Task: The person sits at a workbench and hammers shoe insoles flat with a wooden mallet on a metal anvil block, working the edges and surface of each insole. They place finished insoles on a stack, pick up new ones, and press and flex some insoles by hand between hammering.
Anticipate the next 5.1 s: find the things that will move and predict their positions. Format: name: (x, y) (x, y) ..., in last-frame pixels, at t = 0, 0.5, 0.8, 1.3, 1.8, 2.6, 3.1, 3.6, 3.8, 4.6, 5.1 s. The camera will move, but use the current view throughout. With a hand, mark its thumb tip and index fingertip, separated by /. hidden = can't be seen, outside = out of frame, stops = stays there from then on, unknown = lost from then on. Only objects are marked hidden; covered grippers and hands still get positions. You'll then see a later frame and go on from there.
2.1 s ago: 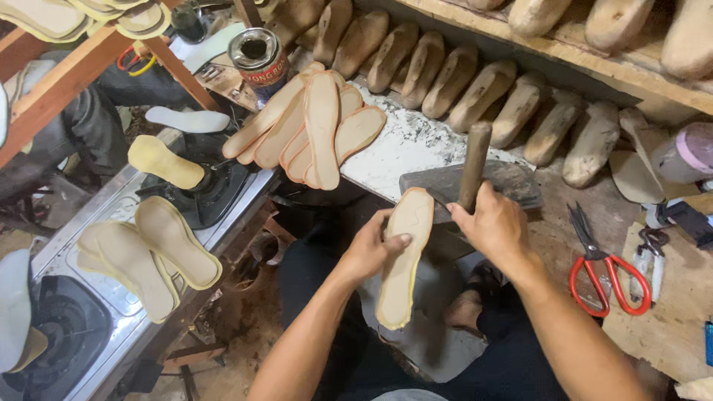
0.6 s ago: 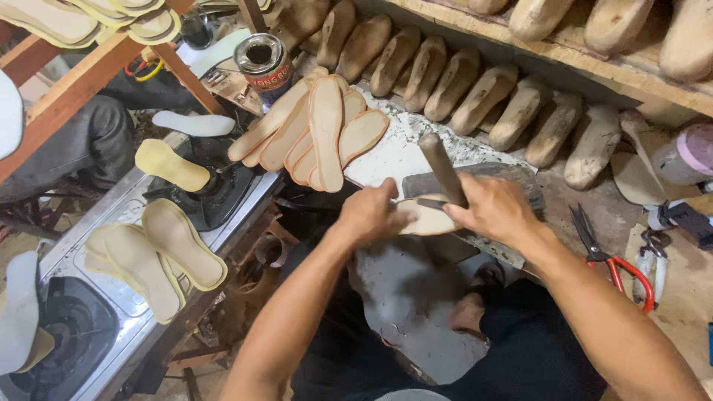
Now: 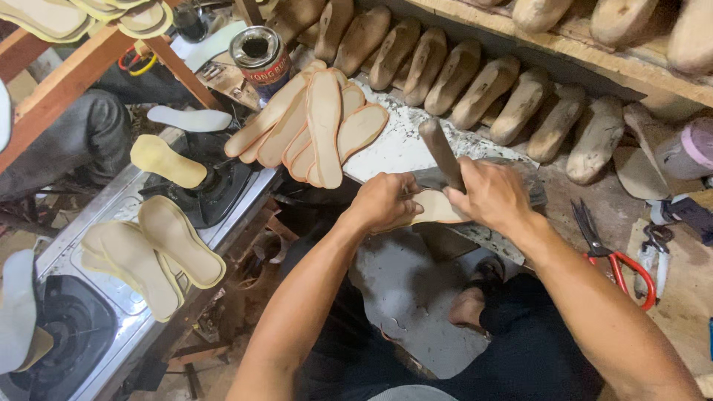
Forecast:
beige insole with folded edge: (429, 208) (430, 208) (433, 206) (435, 202) (450, 196) (446, 204) (465, 203) (465, 220) (466, 221) (460, 244) (441, 256)
wooden-handled hammer: (443, 159) (444, 171) (453, 156) (472, 147) (465, 132) (457, 161) (448, 149) (441, 145) (440, 158) (436, 143) (432, 144)
left hand: (419, 210)/(413, 193) (420, 210)/(405, 197) (420, 209)/(403, 197) (421, 209)/(404, 197) (417, 206)/(421, 187) (408, 205)/(404, 195) (422, 202)/(410, 192) (420, 199)/(409, 190) stops
right hand: (447, 191)/(462, 167) (446, 204)/(448, 172) (452, 191)/(469, 176) (457, 182)/(483, 171) (459, 174)/(481, 157) (453, 196)/(469, 171) (441, 188)/(462, 172) (431, 187)/(454, 173) (435, 198)/(451, 176) (433, 190)/(444, 170) (434, 191)/(447, 171)

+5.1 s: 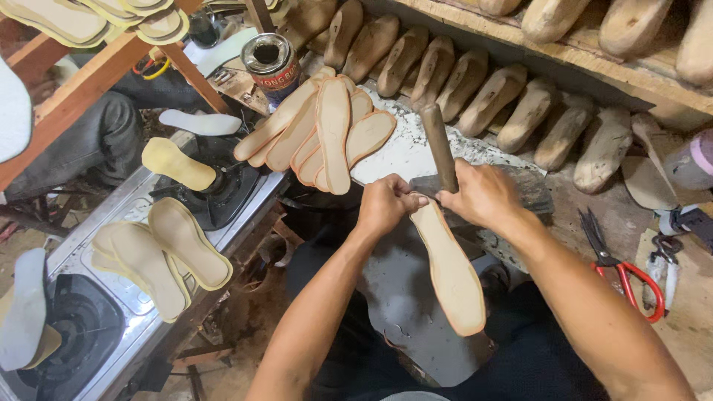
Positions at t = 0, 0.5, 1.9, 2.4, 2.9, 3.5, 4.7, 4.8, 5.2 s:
beige insole with folded edge: (448, 264) (414, 266) (380, 228) (375, 219) (379, 212) (420, 208) (434, 214) (435, 215) (438, 209)
wooden-handled hammer: (440, 151) (438, 155) (437, 144) (450, 153) (453, 174) (452, 145) (455, 161) (453, 171) (471, 187)
left hand: (423, 202)/(408, 200) (423, 201)/(408, 197) (423, 202)/(415, 195) (421, 210)/(411, 198) (406, 218)/(395, 194) (430, 209)/(429, 196) (427, 211)/(422, 195) stops
right hand: (441, 198)/(455, 179) (440, 199)/(457, 182) (440, 191)/(458, 173) (451, 196)/(467, 175) (455, 208)/(460, 174) (456, 180)/(473, 155) (457, 194)/(473, 168) (455, 203)/(470, 181) (465, 224)/(481, 202)

